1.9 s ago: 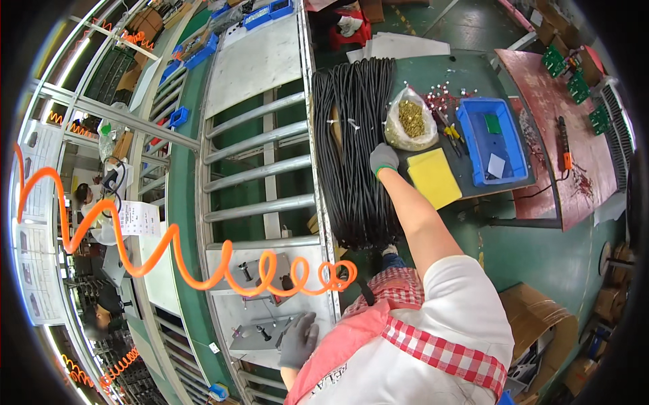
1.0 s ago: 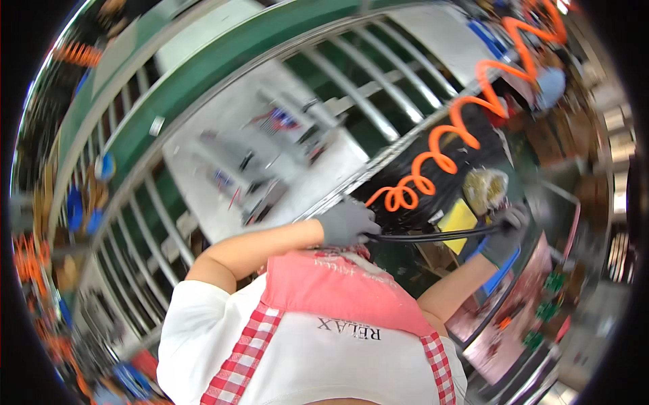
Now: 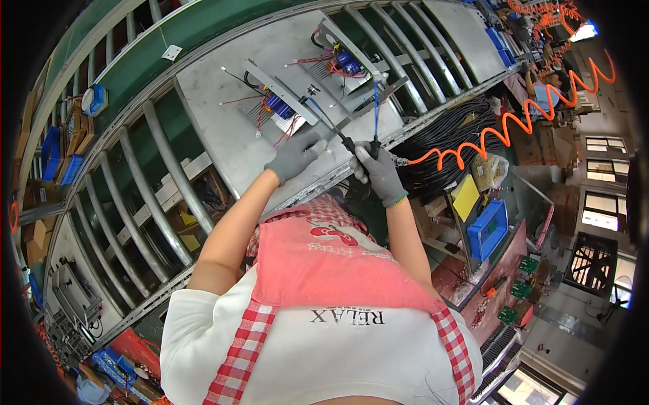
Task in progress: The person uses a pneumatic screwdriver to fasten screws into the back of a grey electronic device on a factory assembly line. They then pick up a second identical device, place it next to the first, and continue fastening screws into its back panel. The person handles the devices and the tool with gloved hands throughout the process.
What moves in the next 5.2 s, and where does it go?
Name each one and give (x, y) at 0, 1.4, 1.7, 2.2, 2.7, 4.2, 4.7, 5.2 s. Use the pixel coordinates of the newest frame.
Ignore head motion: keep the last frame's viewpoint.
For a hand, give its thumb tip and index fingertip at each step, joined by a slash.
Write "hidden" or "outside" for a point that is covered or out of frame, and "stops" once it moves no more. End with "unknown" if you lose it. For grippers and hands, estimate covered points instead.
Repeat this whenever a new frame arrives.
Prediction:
grey electronic device: (284, 103) (240, 126) (237, 126) (237, 126) (237, 126) (233, 133) (237, 147) (237, 146)
grey electronic device: (355, 67) (355, 67) (310, 82) (316, 84) (312, 83) (304, 94) stops
black power cable: (350, 147) (296, 196) (290, 196) hidden hidden (286, 188) (282, 200) (282, 200)
black power cable: (374, 148) (363, 138) (375, 104) (363, 112) (350, 114) hidden hidden (366, 147)
left hand: (322, 145)/(322, 144) (281, 159)/(262, 135) (355, 129)/(339, 109) (349, 126)/(340, 121) (350, 116)/(339, 117) (265, 191)/(244, 176) (194, 217)/(176, 210) (194, 321)/(190, 324)
right hand: (358, 148)/(350, 151) (350, 138)/(352, 141) (381, 112)/(372, 121) (361, 119)/(359, 120) (358, 125)/(354, 123) (238, 138)/(233, 110) (258, 152)/(251, 133) (397, 146)/(407, 125)

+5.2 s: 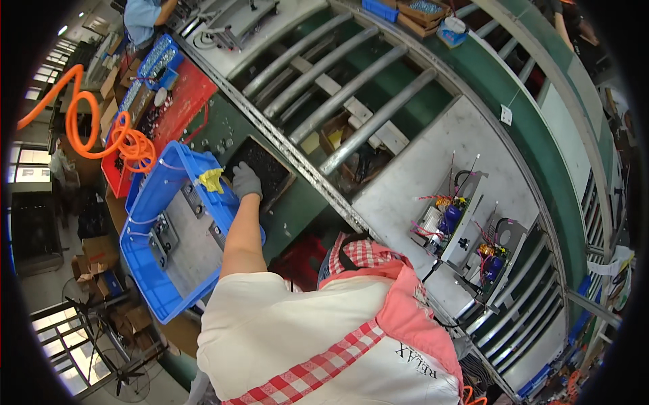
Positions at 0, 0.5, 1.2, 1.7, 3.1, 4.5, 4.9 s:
pneumatic screwdriver: hidden hidden (480, 373) (419, 337) (407, 290) (412, 274) (411, 270)
left hand: (248, 173)/(243, 168) (245, 151)/(250, 154) (251, 155)/(256, 155) (421, 252)/(419, 260) (463, 201)/(443, 198) (468, 198)/(450, 194) (470, 198)/(452, 195)
right hand: (452, 335)/(470, 337) (438, 326)/(443, 329) (461, 389)/(471, 363) (423, 348)/(416, 333) (400, 299)/(405, 294) (402, 280)/(411, 274) (401, 276)/(410, 270)

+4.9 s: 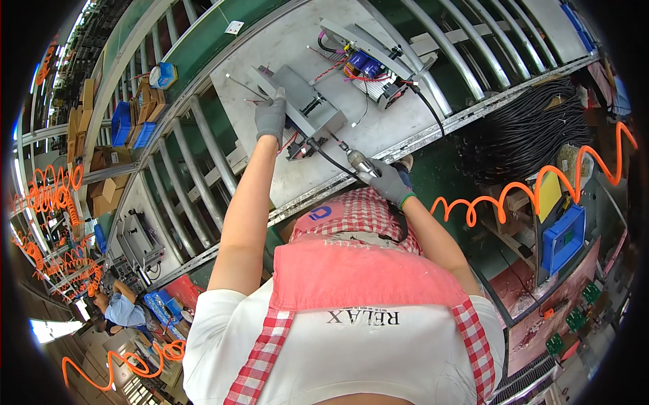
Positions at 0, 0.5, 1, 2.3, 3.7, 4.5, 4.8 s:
grey electronic device: (301, 109) (298, 109) (298, 109) (301, 103) (285, 100) stops
pneumatic screwdriver: (360, 162) (375, 182) (361, 183) (362, 166) (429, 150) (453, 122) (439, 125)
left hand: (281, 90)/(282, 106) (279, 128)/(293, 125) (303, 134)/(317, 139) (318, 130)/(320, 123) (365, 98)/(375, 95) (392, 76)/(381, 87) (354, 47)/(350, 62)
right hand: (361, 177)/(366, 160) (382, 213)/(384, 179) (367, 219)/(370, 182) (360, 189)/(368, 163) (437, 180)/(432, 150) (457, 146)/(454, 124) (442, 142)/(442, 125)

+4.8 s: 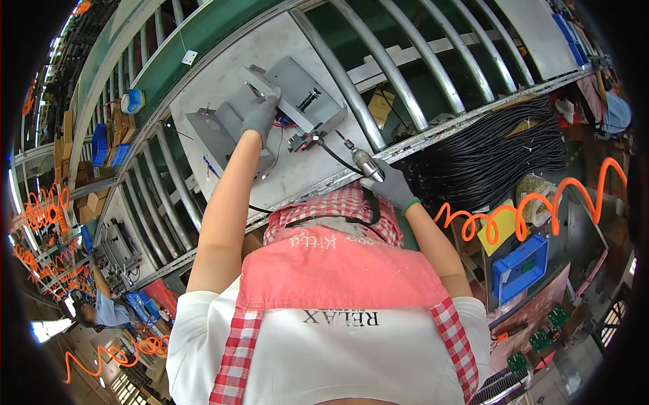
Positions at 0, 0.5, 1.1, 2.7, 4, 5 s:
grey electronic device: (221, 140) (221, 140) (221, 140) (221, 140) (221, 140) (233, 166)
grey electronic device: (294, 99) (297, 97) (297, 98) (300, 98) (250, 79) (250, 79)
pneumatic screwdriver: (365, 163) (362, 158) (359, 159) (359, 177) (359, 157) (372, 205)
left hand: (277, 89)/(276, 103) (279, 86)/(280, 98) (286, 83)/(286, 91) (320, 142)/(323, 140) (275, 133)/(280, 119) (238, 184)/(242, 191)
right hand: (363, 183)/(372, 161) (362, 179)/(368, 158) (358, 177)/(365, 157) (361, 207)/(366, 177) (359, 180)/(364, 162) (367, 206)/(370, 206)

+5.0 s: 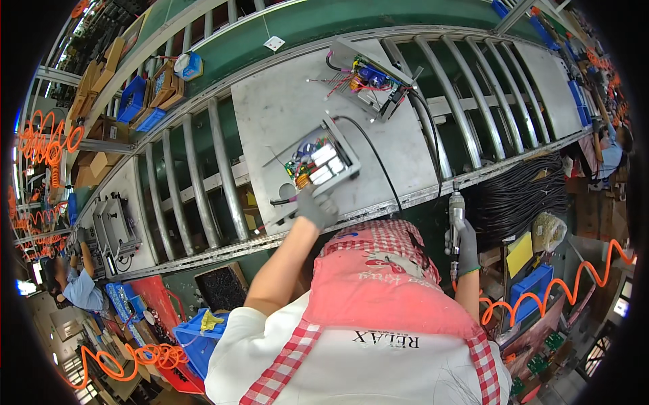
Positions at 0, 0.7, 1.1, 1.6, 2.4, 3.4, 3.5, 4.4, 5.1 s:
grey electronic device: (316, 162) (311, 141) (311, 141) (311, 141) (311, 141) (311, 141) (311, 141) (311, 141) (312, 135)
pneumatic screwdriver: (456, 218) (349, 236) (341, 242) (335, 243) (325, 223) (342, 224) (346, 225) (370, 196) (365, 182)
left hand: (314, 182)/(323, 190) (310, 192)/(316, 188) (301, 204)/(309, 197) (299, 211)/(307, 206) (285, 198)/(288, 195) (293, 192)/(303, 190) (302, 189)/(313, 189) (335, 166)/(336, 178) (316, 117)/(310, 119)
right hand: (456, 218)/(451, 219) (351, 262)/(358, 242) (343, 264)/(350, 243) (340, 262)/(343, 247) (322, 239)/(330, 225) (342, 247)/(349, 228) (345, 248)/(353, 228) (370, 216)/(374, 201) (363, 196)/(369, 185)

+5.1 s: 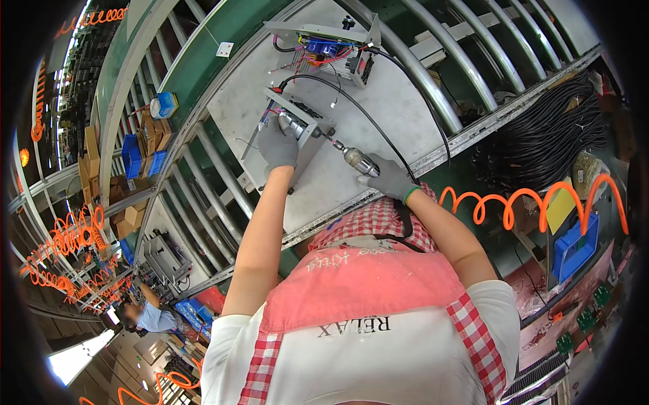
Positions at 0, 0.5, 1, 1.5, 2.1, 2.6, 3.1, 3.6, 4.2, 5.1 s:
grey electronic device: (289, 132) (285, 132) (255, 137) (219, 156) stops
grey electronic device: (327, 49) (327, 49) (327, 49) (327, 49) (332, 63) (315, 101) stops
pneumatic screwdriver: (360, 162) (357, 161) (377, 152) (390, 165) (408, 170) (392, 174) (370, 220) (367, 221) (358, 177) (355, 184)
left hand: (282, 116)/(280, 118) (282, 117)/(276, 118) (262, 160)/(245, 167) (297, 90)/(295, 99) (323, 96)/(322, 100) (347, 161)/(350, 151) (317, 174)/(325, 181) (321, 183)/(325, 186) (311, 148)/(315, 152) (303, 166)/(306, 165)
right hand: (360, 180)/(367, 162) (360, 174)/(360, 168) (378, 166)/(387, 154) (403, 169)/(399, 172) (421, 172)/(419, 184) (398, 195)/(407, 193) (378, 247)/(389, 238) (377, 236)/(377, 233) (360, 192)/(373, 190) (361, 198)/(374, 196)

